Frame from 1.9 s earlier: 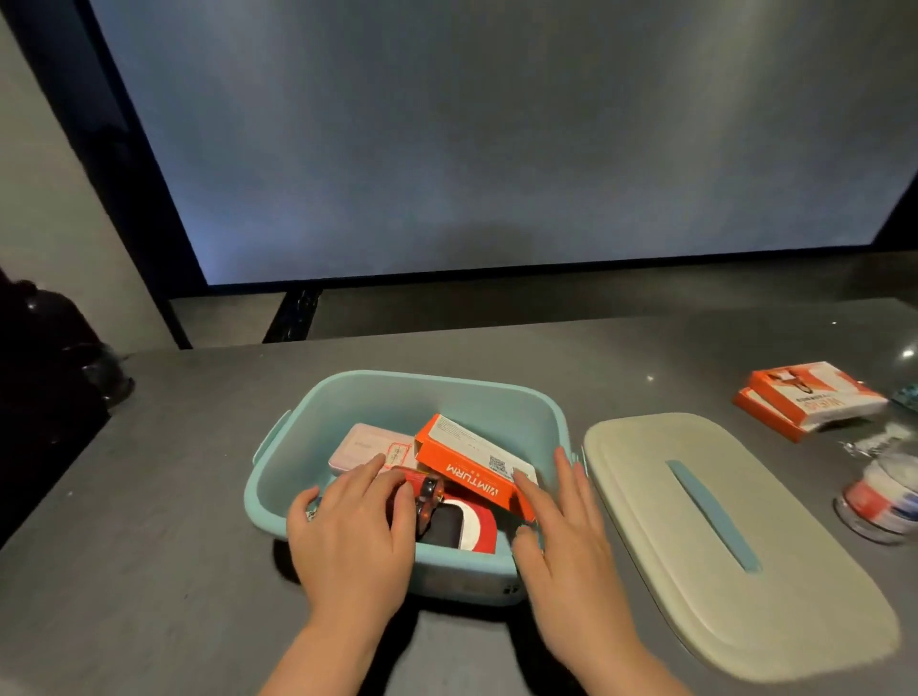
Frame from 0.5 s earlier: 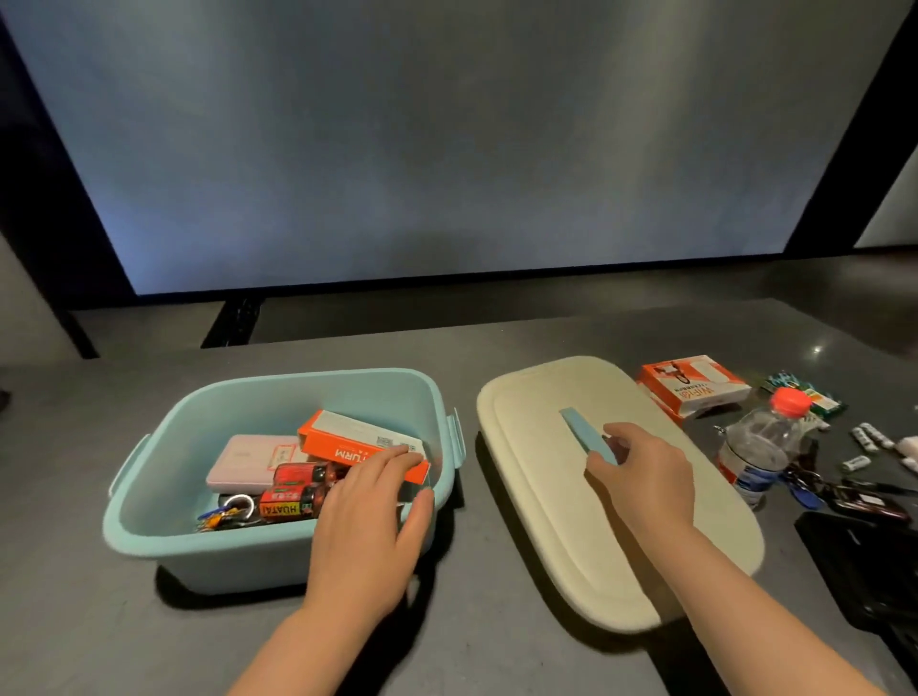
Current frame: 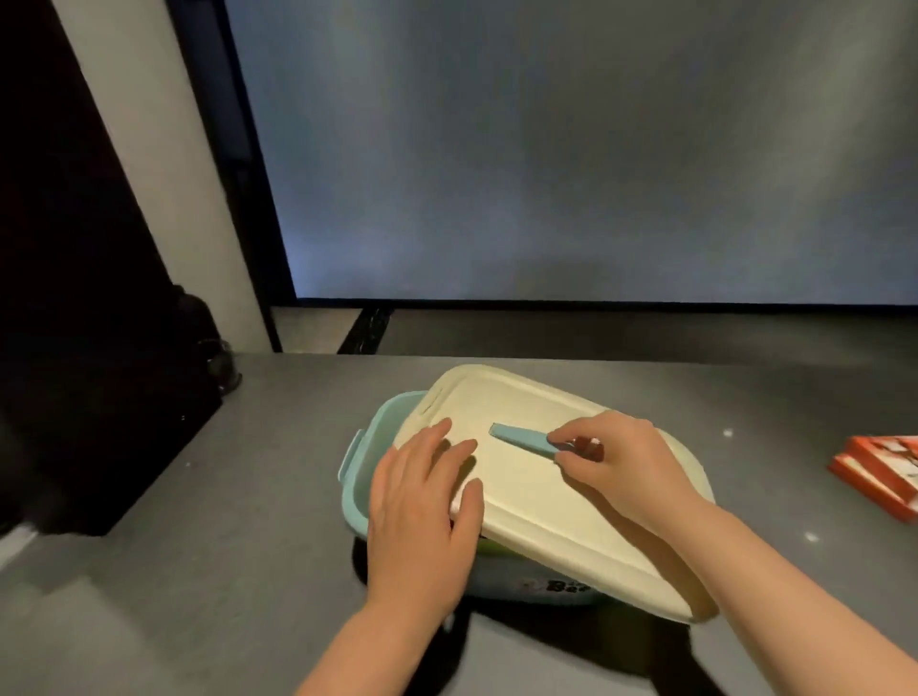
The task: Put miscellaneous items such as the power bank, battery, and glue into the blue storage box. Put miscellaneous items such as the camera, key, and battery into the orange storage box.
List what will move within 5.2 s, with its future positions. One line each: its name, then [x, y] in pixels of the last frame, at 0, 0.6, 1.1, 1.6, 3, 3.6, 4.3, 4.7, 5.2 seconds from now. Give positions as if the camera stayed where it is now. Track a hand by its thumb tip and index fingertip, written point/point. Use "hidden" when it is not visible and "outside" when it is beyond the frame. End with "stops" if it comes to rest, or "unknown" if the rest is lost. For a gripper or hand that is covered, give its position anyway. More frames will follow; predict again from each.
cream lid with blue handle: [552, 481] [485, 464] [481, 462] [478, 465] [501, 467] [480, 469] hidden hidden hidden
left hand: [476, 478]/[480, 443] [437, 495]/[437, 458] [572, 470]/[570, 431] [570, 471]/[569, 436] [365, 458]/[369, 450] [577, 518]/[581, 480] outside unknown
right hand: [555, 451]/[545, 433] [493, 462]/[479, 446] [594, 476]/[645, 456] [598, 473]/[619, 458] [400, 481]/[391, 446] [637, 538]/[643, 495] unknown

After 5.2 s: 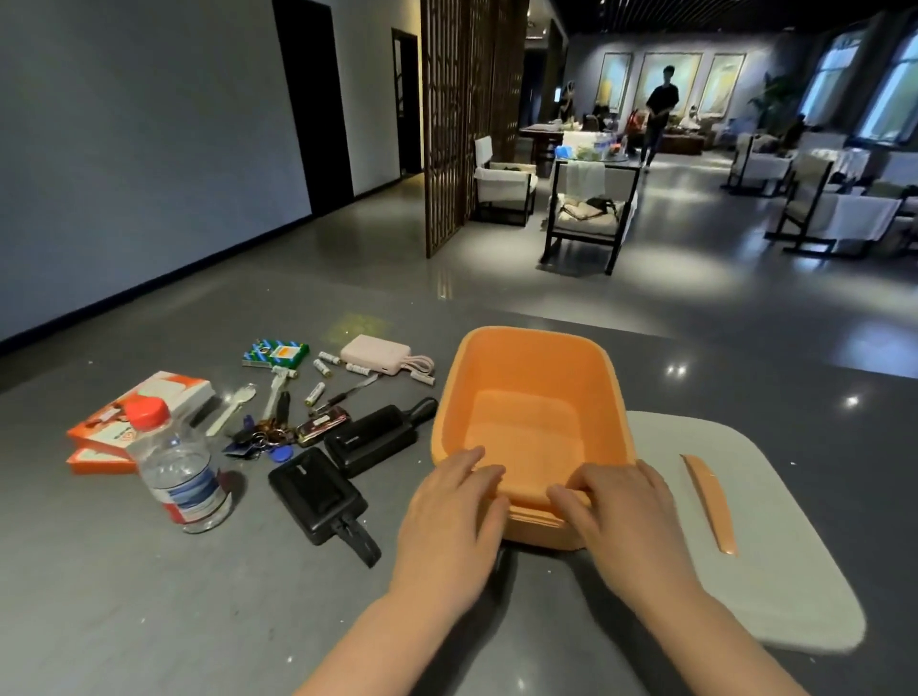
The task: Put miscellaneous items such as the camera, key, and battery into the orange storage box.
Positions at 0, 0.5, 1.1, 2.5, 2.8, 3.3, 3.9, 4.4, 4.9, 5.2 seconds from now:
black power bank with cable loop: [317, 494] [307, 474] [324, 492] [380, 385] [428, 362] [458, 355] [519, 400] [490, 411] [487, 424] [487, 424]
glossy black power bank with cable loop: [370, 438] [370, 438] [353, 446] [491, 366] [508, 427] [497, 426] [483, 418] stops
left hand: [507, 491]/[509, 457] [352, 491]/[336, 451] [351, 493]/[295, 450] [409, 391]/[364, 340] [454, 369]/[414, 318] [484, 369]/[448, 313] [473, 386]/[459, 352] [461, 385]/[455, 355] [320, 434]/[304, 408] [332, 444]/[319, 413]
right hand: [549, 483]/[561, 493] [374, 481]/[360, 461] [362, 474]/[362, 420] [459, 361]/[489, 330] [475, 418]/[512, 396] [490, 380]/[516, 381] [530, 388]/[528, 393] [498, 395]/[503, 407] [460, 337]/[462, 320] [393, 359]/[387, 346]

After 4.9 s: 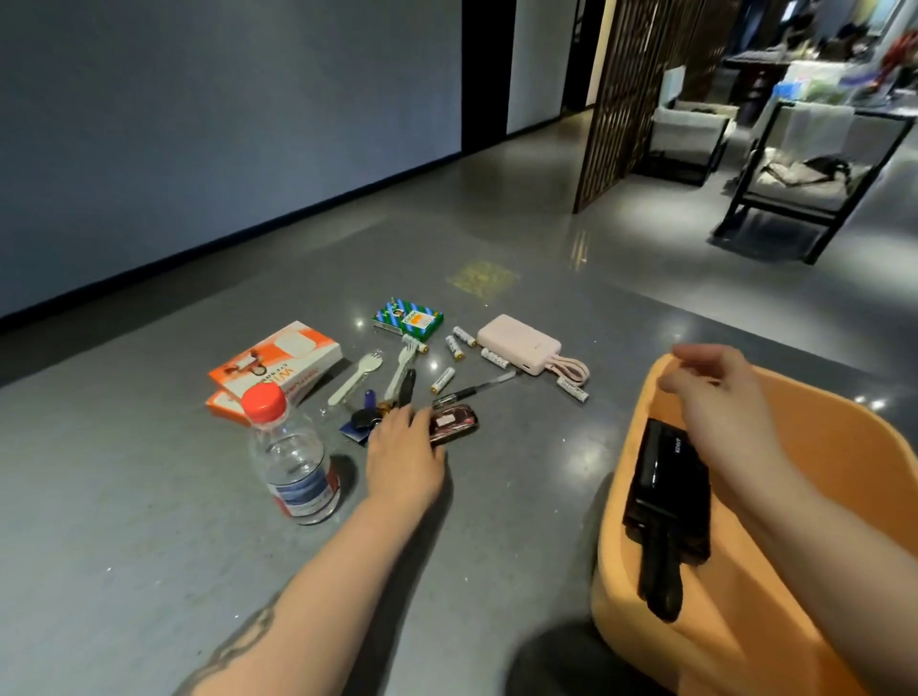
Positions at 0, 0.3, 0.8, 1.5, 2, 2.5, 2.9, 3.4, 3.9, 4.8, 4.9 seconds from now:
bunch of keys with car fob: [409, 420] [421, 426] [427, 424] [533, 361] [839, 540] [775, 534] [754, 547] stops
pink power bank with cable loop: [519, 343] [515, 342] [511, 340] [630, 252] outside [900, 445] [781, 448] [682, 459] [735, 481] [679, 485] [683, 482]
white AA battery: [572, 389] [572, 389] [572, 389] [572, 389] [572, 389] [572, 389] [572, 389] [381, 638] [510, 501] [515, 495] [514, 493]
left hand: [443, 441]/[430, 403] [454, 457]/[446, 414] [433, 456]/[431, 443] [523, 296]/[513, 308] [831, 458]/[814, 464] [770, 469]/[771, 443] [452, 564]/[464, 546] outside/[388, 639] [536, 527]/[545, 490] [547, 508]/[551, 469] [546, 509]/[547, 468]
right hand: [661, 374]/[668, 347] [545, 368]/[539, 346] [503, 355]/[536, 333] [617, 267]/[669, 270] outside [907, 474]/outside [768, 474]/[798, 431] [661, 486]/[704, 457] [720, 510]/[769, 511] [726, 457]/[656, 424] [707, 475]/[674, 407]

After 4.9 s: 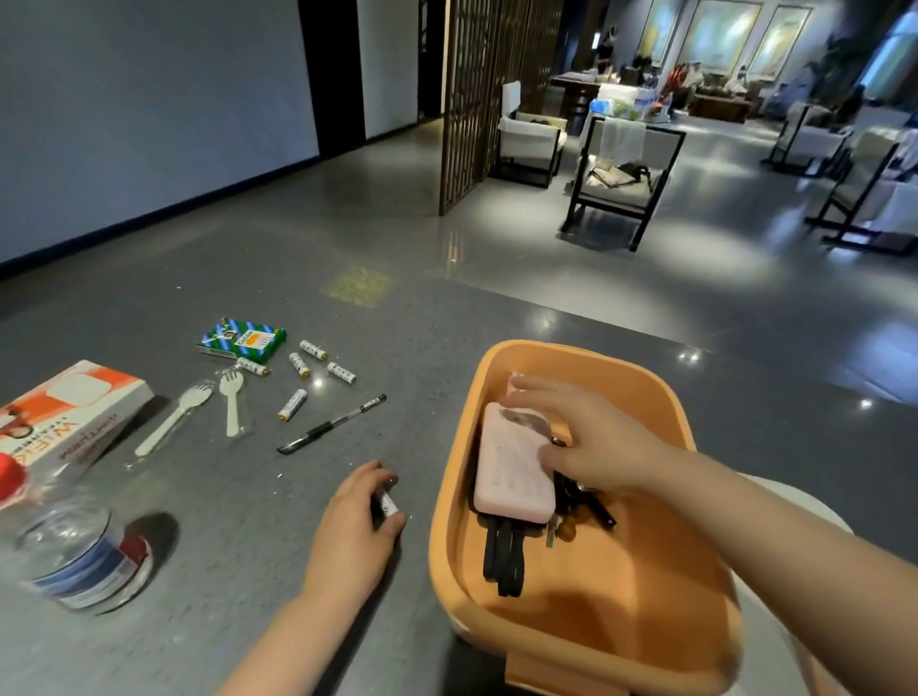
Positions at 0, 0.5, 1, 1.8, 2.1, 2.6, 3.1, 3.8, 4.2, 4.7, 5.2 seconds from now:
pink power bank with cable loop: [515, 462] [509, 458] [516, 478] [512, 442] stops
white AA battery: [387, 504] [391, 495] [392, 495] [395, 502] [393, 500] [321, 525] [164, 588] [387, 479] [629, 474] [627, 542] [625, 600]
black pen: [331, 423] [331, 423] [331, 423] [331, 423] [331, 423] [331, 423] [330, 424] [596, 381] [716, 502] [661, 511] [624, 552]
left hand: [401, 517]/[398, 475] [405, 504]/[402, 467] [404, 506]/[401, 469] [410, 509]/[406, 474] [410, 508]/[404, 473] [350, 539]/[333, 483] [222, 603]/[197, 545] [420, 497]/[406, 429] [625, 499]/[633, 436] [610, 531]/[621, 487] [450, 477]/[455, 445]
right hand: [531, 452]/[499, 394] [495, 506]/[502, 396] [539, 467]/[478, 433] [479, 425]/[552, 395] [493, 428]/[529, 441] [463, 418]/[481, 360] [306, 458]/[301, 412] [591, 339]/[610, 332] [725, 465]/[748, 457] [662, 467]/[680, 434] [626, 475]/[618, 463]

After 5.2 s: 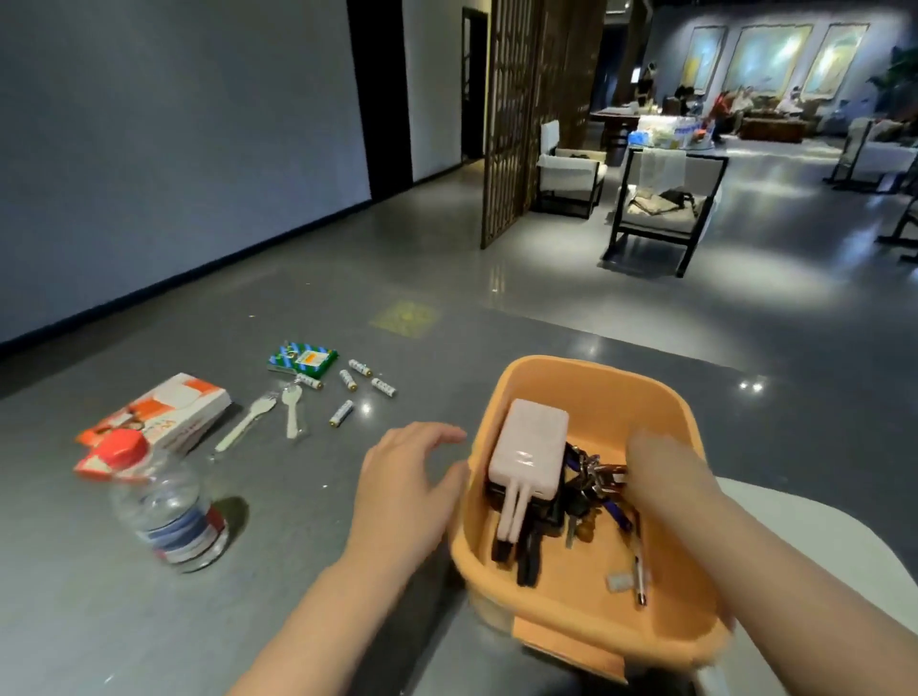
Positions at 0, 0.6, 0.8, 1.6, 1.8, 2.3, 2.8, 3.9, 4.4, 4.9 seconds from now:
black pen: [637, 552] hidden hidden hidden hidden [631, 571] stops
white AA battery: [341, 413] [341, 413] [343, 413] [348, 412] [346, 389] [525, 465] hidden hidden [568, 560] [568, 560]
white AA battery: [383, 386] [383, 386] [383, 386] [383, 402] [375, 378] [626, 477] hidden hidden hidden hidden
clear plastic bottle with red cap: [165, 505] [165, 505] [165, 505] [165, 505] [165, 505] [165, 505] [165, 505] [165, 505] [183, 495] [543, 400]
left hand: [467, 465]/[471, 437] [320, 442]/[333, 412] [345, 416]/[350, 392] [353, 431]/[358, 400] [362, 405]/[348, 370] [551, 497]/[537, 439] [600, 593]/[578, 548] [206, 551]/[198, 524] [219, 511]/[155, 475] [529, 481]/[489, 374]
right hand: [637, 479]/[630, 467] [406, 386]/[387, 375] [398, 384]/[380, 370] [377, 421]/[373, 391] [366, 404]/[367, 370] [606, 510]/[611, 463] [635, 592]/[632, 539] [287, 535]/[270, 516] [205, 512]/[222, 450] [513, 388]/[557, 343]

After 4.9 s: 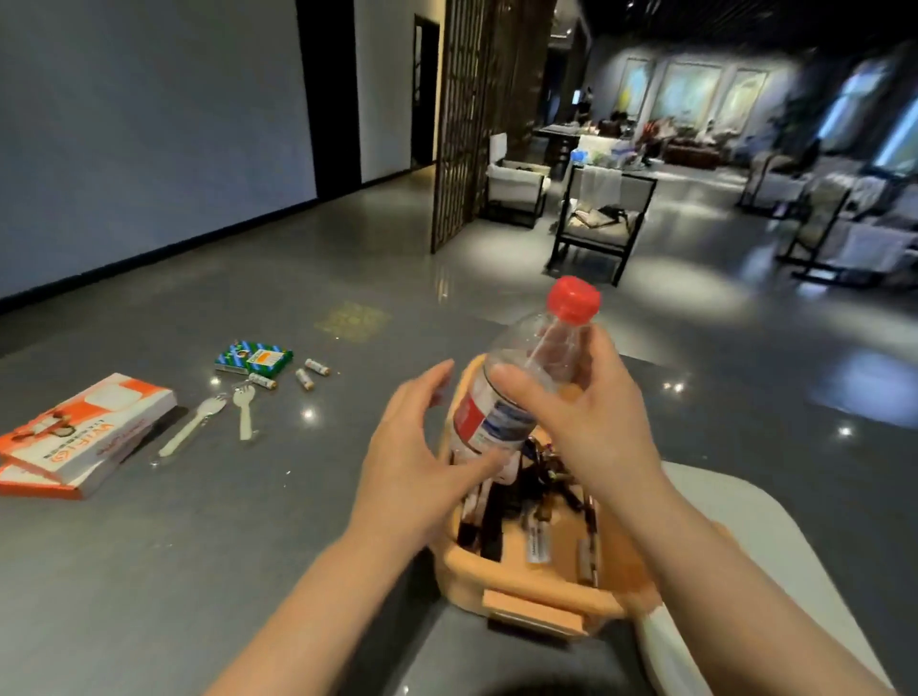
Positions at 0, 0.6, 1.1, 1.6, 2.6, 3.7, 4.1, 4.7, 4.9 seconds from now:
clear plastic bottle with red cap: [519, 385] [576, 467] [576, 488] stops
pair of wrapped plastic forks: [219, 419] [219, 419] [219, 419] [229, 407] [260, 440] [234, 583] [238, 592] [253, 530] [350, 464]
pair of white AA batteries: [311, 373] [311, 373] [311, 373] [309, 369] [317, 443] [332, 614] [331, 616] [315, 577] [412, 516]
left hand: [503, 462]/[465, 364] [490, 466]/[487, 422] [410, 453]/[409, 430] [234, 419]/[203, 402] [239, 453]/[240, 443] [239, 605]/[194, 576] [215, 629]/[209, 618] [234, 573]/[240, 560] [340, 502]/[346, 488]
right hand: [494, 373]/[530, 333] [549, 428]/[570, 434] [475, 390]/[490, 363] [288, 395]/[286, 386] [293, 445]/[302, 429] [309, 683]/[293, 576] [302, 675]/[282, 600] [270, 641]/[269, 551] [382, 577]/[388, 490]

